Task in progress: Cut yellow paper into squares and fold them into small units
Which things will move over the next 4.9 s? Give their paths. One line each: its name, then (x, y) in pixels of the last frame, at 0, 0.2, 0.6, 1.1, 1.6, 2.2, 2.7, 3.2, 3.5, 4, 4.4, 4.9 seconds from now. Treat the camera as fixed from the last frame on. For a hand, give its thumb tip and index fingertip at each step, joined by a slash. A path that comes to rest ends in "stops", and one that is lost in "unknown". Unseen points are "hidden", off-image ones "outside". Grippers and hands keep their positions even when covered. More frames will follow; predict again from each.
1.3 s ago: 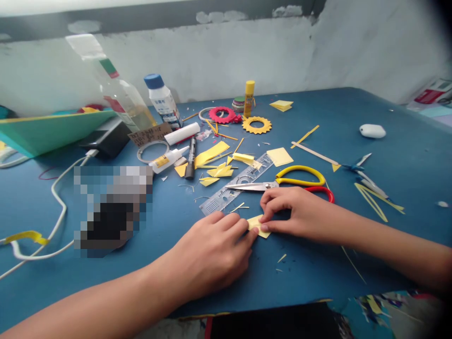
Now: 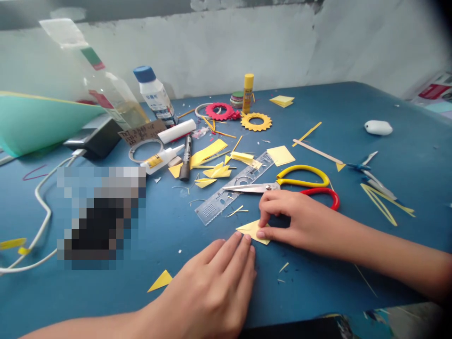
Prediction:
yellow paper square folded into a unit: (254, 231) (255, 231) (254, 231) (254, 231) (254, 231) (253, 231) (255, 230) (256, 230) (258, 231) (261, 231) (260, 219) (260, 217)
left hand: (249, 279)/(257, 254) (250, 274)/(256, 252) (249, 280)/(256, 256) (251, 275)/(255, 255) (230, 234)/(236, 231) (230, 247)/(238, 236) (239, 244)/(242, 236) (242, 248)/(247, 241) (246, 258)/(250, 249) (251, 245)/(251, 245) (266, 233)/(264, 221) (267, 237)/(256, 222)
right hand: (259, 233)/(266, 231) (258, 233)/(265, 231) (257, 232)/(263, 229) (258, 234)/(263, 232) (258, 234)/(259, 232) (261, 237)/(245, 229) (263, 238)/(245, 229) (263, 237)/(246, 231) (272, 241)/(255, 238) (287, 254)/(274, 254) (269, 234)/(270, 228) (265, 233)/(265, 227)

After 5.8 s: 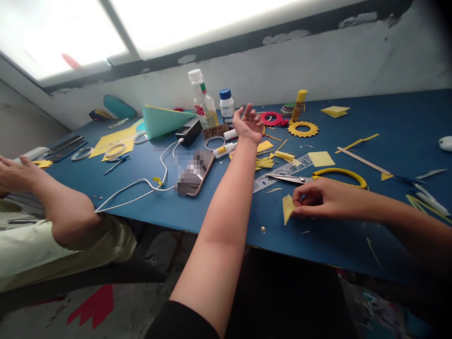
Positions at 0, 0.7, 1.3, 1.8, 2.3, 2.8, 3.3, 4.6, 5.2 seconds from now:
yellow paper square folded into a unit: (288, 207) (290, 201) (298, 202) (299, 204) (300, 202) (298, 203) (299, 202) (296, 199) (295, 199)
left hand: (241, 109)/(254, 102) (302, 128)/(302, 135) (294, 209)/(290, 205) (293, 209)/(290, 215) (289, 196)/(296, 198) (285, 199)/(286, 203) (289, 210)/(293, 209) (288, 201)/(287, 205) (288, 200)/(292, 203)
right hand: (297, 215)/(304, 216) (298, 199)/(290, 200) (303, 197)/(292, 196) (303, 200)/(294, 192) (308, 199)/(300, 193) (312, 205)/(300, 201) (314, 208)/(298, 204) (313, 201)/(303, 204) (306, 202)/(294, 201)

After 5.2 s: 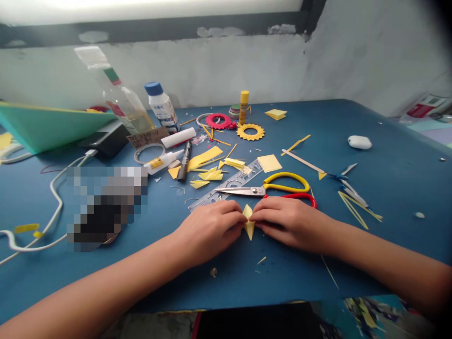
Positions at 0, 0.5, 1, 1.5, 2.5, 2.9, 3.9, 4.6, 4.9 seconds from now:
yellow paper square folded into a unit: (249, 221) (250, 227) (249, 225) (249, 223) (249, 211) (250, 202) (252, 198) stops
left hand: (241, 224)/(246, 225) (244, 222)/(246, 220) (251, 230)/(248, 216) (253, 242)/(248, 211) (250, 209)/(243, 209) (252, 213)/(242, 197) (256, 217)/(244, 210) (262, 219)/(241, 214) (254, 215)/(243, 200)
right hand: (259, 224)/(248, 225) (255, 222)/(247, 216) (253, 228)/(242, 208) (255, 238)/(243, 205) (253, 215)/(250, 207) (255, 205)/(250, 195) (257, 203)/(258, 199) (253, 211)/(256, 201) (256, 210)/(256, 204)

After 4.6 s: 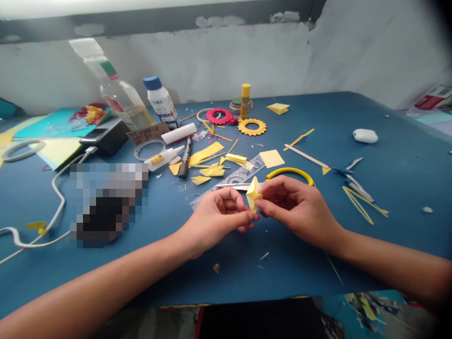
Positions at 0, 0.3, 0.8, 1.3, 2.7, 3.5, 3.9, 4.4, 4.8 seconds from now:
yellow paper square folded into a unit: (254, 195) (255, 193) (252, 194) (251, 204) (248, 202) (253, 204) (247, 198) (246, 209) (246, 206)
left hand: (265, 215)/(243, 210) (257, 210)/(245, 196) (250, 208)/(253, 198) (258, 208)/(249, 202) (247, 207)/(249, 203) (250, 214)/(254, 206) (244, 211)/(248, 204) (252, 216)/(253, 214) (254, 213)/(252, 211)
right hand: (256, 206)/(259, 196) (259, 205)/(259, 199) (260, 205)/(254, 201) (254, 209)/(251, 194) (259, 205)/(248, 204) (263, 207)/(258, 208) (277, 188)/(277, 193) (261, 211)/(257, 210) (261, 208)/(258, 208)

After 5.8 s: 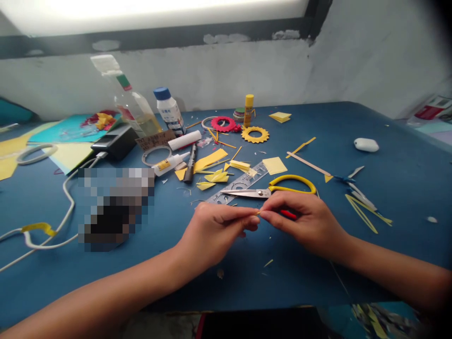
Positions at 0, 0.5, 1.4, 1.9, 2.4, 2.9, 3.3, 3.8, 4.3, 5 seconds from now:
yellow paper square folded into a unit: (257, 214) (252, 210) (252, 213) (253, 214) (255, 217) (253, 214) (252, 200) (254, 203) (196, 165) (209, 166)
left hand: (255, 221)/(263, 215) (259, 220)/(259, 203) (256, 220)/(264, 202) (259, 215)/(268, 197) (259, 216)/(270, 200) (250, 216)/(266, 191) (255, 197)/(249, 182) (255, 206)/(259, 192) (196, 164)/(201, 163) (211, 166)/(209, 169)
right hand: (263, 214)/(261, 218) (269, 215)/(267, 217) (258, 216)/(256, 214) (258, 219)/(254, 212) (259, 220)/(262, 219) (258, 213)/(254, 202) (257, 204)/(249, 195) (258, 204)/(256, 201) (241, 180)/(241, 182) (231, 173)/(225, 171)

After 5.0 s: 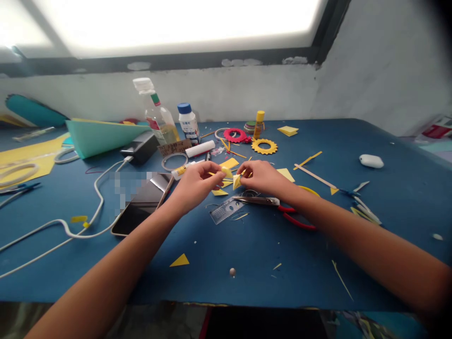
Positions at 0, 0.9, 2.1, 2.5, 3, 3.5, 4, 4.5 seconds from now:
yellow paper square folded into a unit: (226, 173) (250, 192) (245, 192) (248, 194) (249, 195) (242, 193) (238, 194) (235, 195)
small folded yellow paper unit: (237, 181) (254, 191) (256, 191) (253, 198) (255, 194) (250, 197) (248, 197) (244, 198)
left hand: (228, 174)/(226, 176) (248, 197)/(249, 195) (248, 193)/(242, 186) (253, 197)/(248, 190) (256, 200)/(251, 190) (251, 196)/(245, 187) (248, 196)/(246, 187) (243, 196)/(247, 188)
right hand: (243, 180)/(237, 178) (260, 188)/(252, 185) (263, 189)/(254, 185) (257, 194)/(248, 193) (258, 191)/(252, 191) (256, 195)/(245, 191) (252, 198)/(243, 193) (250, 205)/(241, 198)

